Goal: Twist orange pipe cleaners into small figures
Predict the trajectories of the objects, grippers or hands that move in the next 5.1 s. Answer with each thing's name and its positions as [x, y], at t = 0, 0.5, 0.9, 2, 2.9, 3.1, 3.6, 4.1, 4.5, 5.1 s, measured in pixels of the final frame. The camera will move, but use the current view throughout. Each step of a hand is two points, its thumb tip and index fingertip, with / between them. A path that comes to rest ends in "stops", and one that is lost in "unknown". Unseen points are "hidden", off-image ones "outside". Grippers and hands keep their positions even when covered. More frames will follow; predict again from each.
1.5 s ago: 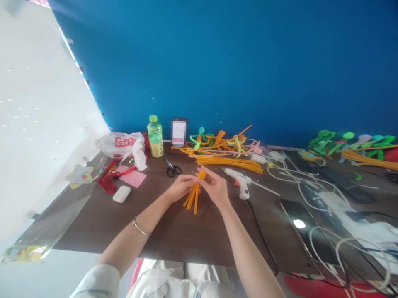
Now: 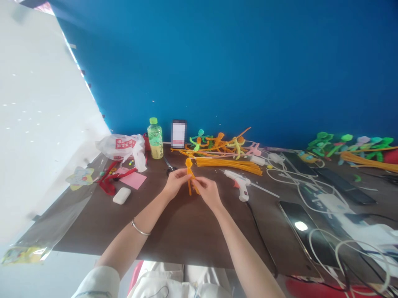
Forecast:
orange pipe cleaner figure: [190, 175] [186, 177] [178, 172] [180, 172] [172, 169] [173, 171] [184, 174] [185, 177] stops
orange pipe cleaner: hidden hidden hidden hidden [202, 182] [206, 182] [218, 197] [223, 197] stops
left hand: [191, 175]/[190, 170] [187, 171]/[190, 172] [179, 164]/[184, 165] [178, 163]/[183, 166] [170, 161]/[175, 165] [166, 160]/[178, 161] [184, 168]/[188, 174] [188, 171]/[188, 180] [186, 169]/[188, 172] [186, 170]/[184, 176]
right hand: [194, 180]/[192, 181] [198, 180]/[193, 178] [218, 157]/[214, 157] [230, 145]/[225, 149] [195, 174]/[186, 167] [200, 176]/[192, 169] [189, 176]/[186, 171] [193, 174]/[191, 173] stops

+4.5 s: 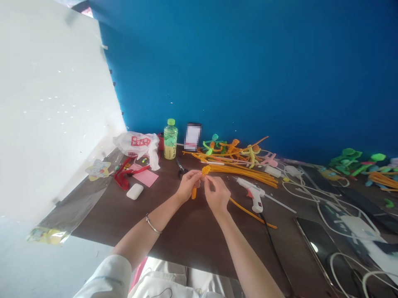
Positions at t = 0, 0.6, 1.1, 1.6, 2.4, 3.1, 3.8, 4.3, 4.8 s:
orange pipe cleaner figure: [200, 181] [199, 183] [197, 183] [199, 190] [195, 181] [196, 182] [195, 181] [197, 185] [200, 180]
orange pipe cleaner: [238, 206] [238, 205] [237, 203] [240, 197] [237, 195] [228, 177] [230, 187] [234, 186] [237, 189]
left hand: [201, 173]/[202, 176] [200, 173]/[198, 179] [198, 174]/[199, 177] [205, 184]/[197, 187] [202, 170]/[197, 176] [199, 168]/[197, 176] [196, 168]/[194, 175] [199, 173]/[199, 176] [204, 175]/[202, 174]
right hand: [208, 179]/[205, 177] [206, 180]/[203, 178] [206, 181]/[203, 180] [212, 185]/[209, 188] [205, 173]/[202, 177] [206, 175]/[202, 178] [199, 174]/[199, 172] [201, 175]/[200, 176] [205, 173]/[204, 174]

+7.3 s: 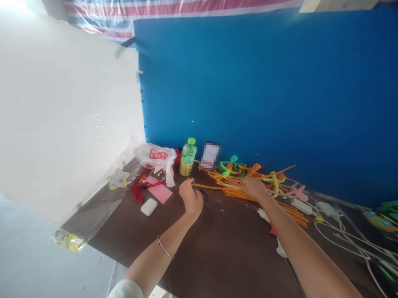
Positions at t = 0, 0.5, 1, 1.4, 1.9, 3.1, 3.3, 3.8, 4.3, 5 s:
orange pipe cleaner figure: [193, 191] [194, 196] [196, 201] stops
orange pipe cleaner: hidden hidden [212, 198] [211, 200] [214, 195] [213, 199] [211, 211] [211, 244] [216, 254] [219, 257]
left hand: [194, 191]/[193, 180] [197, 191]/[197, 182] [190, 178]/[193, 177] [184, 176]/[188, 176] [180, 174]/[185, 177] [181, 173]/[185, 172] [183, 173]/[189, 174] [224, 204]/[227, 199] [228, 209]/[229, 207] [229, 210]/[225, 218]
right hand: [241, 185]/[241, 186] [242, 181]/[240, 183] [228, 211]/[225, 215] [230, 212]/[228, 216] [241, 210]/[238, 211] [255, 210]/[248, 207] [245, 209]/[236, 205] [228, 213]/[222, 207] [228, 214]/[224, 211] [230, 213]/[226, 211]

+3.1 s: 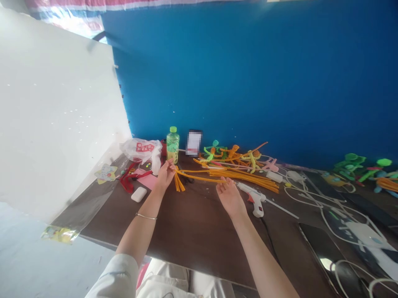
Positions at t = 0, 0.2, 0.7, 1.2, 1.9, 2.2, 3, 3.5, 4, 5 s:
orange pipe cleaner: [197, 178] [196, 188] [197, 215] [202, 221] [204, 223] [199, 216] [192, 208] [188, 207] [196, 220] [201, 185]
left hand: [168, 160]/[171, 159] [169, 159]/[174, 159] [205, 180]/[209, 176] [209, 183]/[212, 183] [210, 184]/[208, 192] [212, 186]/[208, 194] [210, 185]/[210, 190] [209, 185]/[210, 189] [210, 192]/[211, 197] [188, 167]/[190, 169]
right hand: [231, 180]/[226, 179] [223, 181]/[217, 179] [209, 187]/[206, 183] [210, 187]/[207, 186] [211, 186]/[209, 186] [212, 185]/[211, 185] [212, 186]/[210, 185] [211, 186]/[210, 183] [214, 184]/[211, 186] [209, 186]/[207, 187]

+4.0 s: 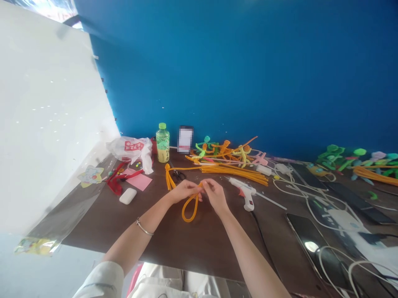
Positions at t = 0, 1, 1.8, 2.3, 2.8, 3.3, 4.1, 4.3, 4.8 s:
orange pipe cleaner: [188, 219] [192, 182] [175, 207] [178, 202] [201, 187] [205, 184] [195, 168] [190, 165] [171, 153]
left hand: [201, 189]/[202, 194] [179, 165]/[181, 166] [198, 193]/[194, 198] [202, 188]/[202, 196] [203, 186]/[200, 195] [198, 187]/[199, 194] [200, 180]/[206, 181] [194, 175]/[197, 177] [172, 163]/[177, 165]
right hand: [204, 181]/[202, 183] [200, 183]/[198, 184] [199, 192]/[198, 187] [203, 185]/[202, 185] [206, 180]/[206, 183] [219, 176]/[218, 179] [205, 184]/[202, 185] [201, 186]/[196, 185] [178, 176]/[182, 178]

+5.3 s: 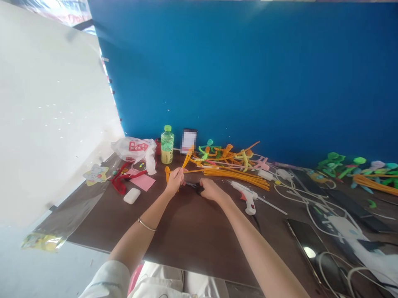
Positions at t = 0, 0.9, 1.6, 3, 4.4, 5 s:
orange pipe cleaner: [187, 159] [201, 164] [202, 168] [209, 175] [203, 169] [181, 159]
black-handled scissors: [195, 186] [216, 180] [221, 179] [224, 178] [201, 187] [200, 186]
left hand: [184, 167]/[187, 172] [191, 175]/[194, 179] [192, 176]/[195, 180] [198, 182]/[198, 188] [195, 176]/[196, 182] [179, 167]/[178, 162]
right hand: [204, 193]/[200, 188] [224, 178]/[215, 191] [229, 178]/[219, 191] [230, 178]/[222, 187] [209, 185]/[209, 182] [224, 180]/[222, 182]

